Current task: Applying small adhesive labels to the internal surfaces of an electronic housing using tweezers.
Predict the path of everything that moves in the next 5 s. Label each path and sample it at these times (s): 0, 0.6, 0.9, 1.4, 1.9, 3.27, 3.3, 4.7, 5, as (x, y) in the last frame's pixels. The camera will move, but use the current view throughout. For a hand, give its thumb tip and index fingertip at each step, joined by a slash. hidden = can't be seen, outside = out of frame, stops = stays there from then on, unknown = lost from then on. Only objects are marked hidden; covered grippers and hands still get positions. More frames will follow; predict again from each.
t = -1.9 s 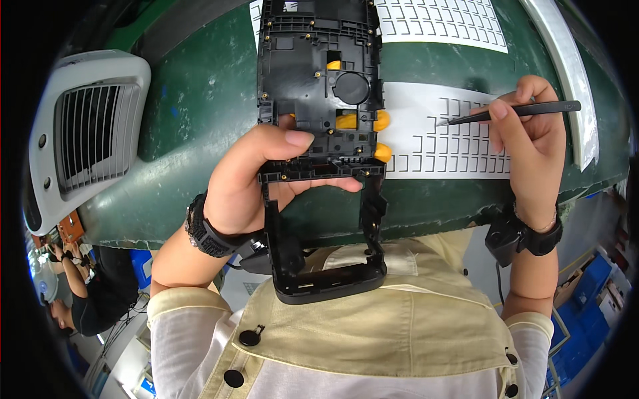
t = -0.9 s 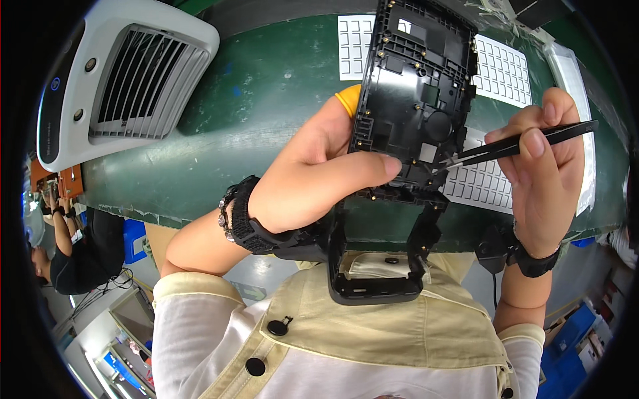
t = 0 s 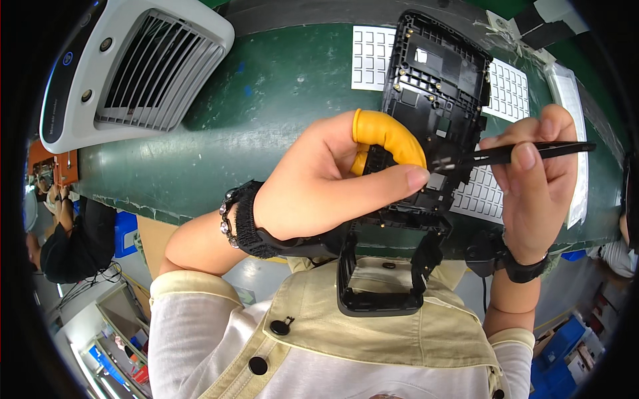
black plastic housing: (424, 160) (417, 152) (418, 153) (429, 159) (440, 164) (442, 166) (442, 166) (432, 166) (432, 166)
black tweezers: (514, 154) (504, 135) (504, 134) (523, 137) (499, 160) (491, 159) stops
small black adhesive label: (429, 168) (429, 135) (434, 139) (465, 130) (423, 165) (414, 169) (415, 169) hidden hidden
left hand: (412, 186)/(417, 166) (401, 166)/(413, 130) (399, 171)/(415, 138) (406, 222)/(432, 104) (405, 235)/(409, 85) (407, 242)/(423, 93) (409, 240)/(423, 93) (405, 183)/(415, 100) (405, 182)/(411, 98)
right hand: (522, 147)/(535, 122) (521, 123)/(532, 114) (519, 124)/(523, 109) (539, 131)/(537, 110) (503, 143)/(519, 125) (494, 142)/(512, 128) (494, 142)/(511, 129) (486, 152)/(511, 136) (488, 151)/(511, 139)

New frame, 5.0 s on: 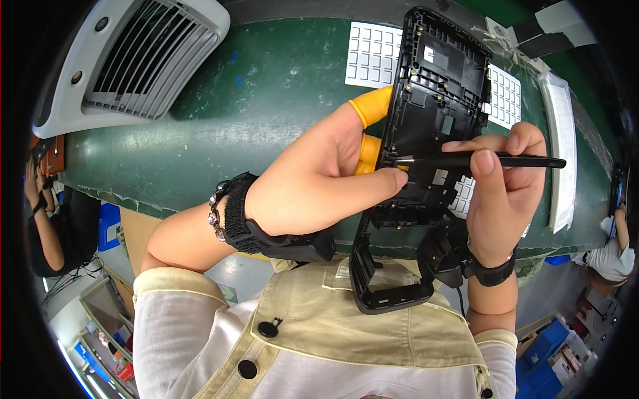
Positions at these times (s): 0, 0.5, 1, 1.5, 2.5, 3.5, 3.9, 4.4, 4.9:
black plastic housing: (425, 165) (426, 168) (427, 169) (425, 171) (427, 174) stops
left hand: (398, 179)/(407, 96) (393, 177)/(405, 102) (398, 180)/(414, 103) (399, 183)/(414, 102) (404, 188)/(420, 104) (400, 192)/(416, 107) stops

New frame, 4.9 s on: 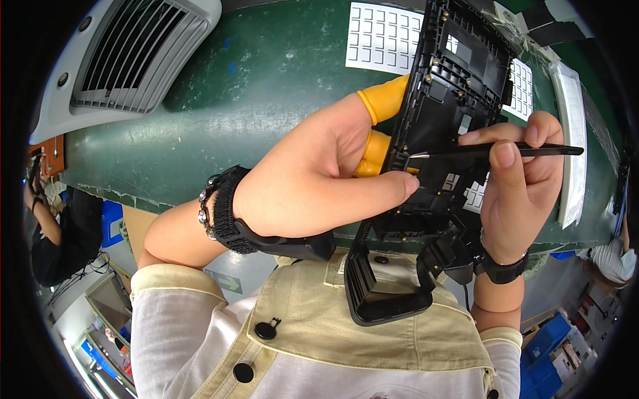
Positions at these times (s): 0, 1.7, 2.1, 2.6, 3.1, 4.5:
black tweezers: (498, 151) (580, 182) (574, 176) (622, 148) (529, 78) (525, 135)
right hand: (502, 142)/(523, 129) (582, 183)/(577, 177) (589, 177)/(571, 162) (626, 164)/(620, 153) (532, 73)/(531, 69) (514, 143)/(523, 122)

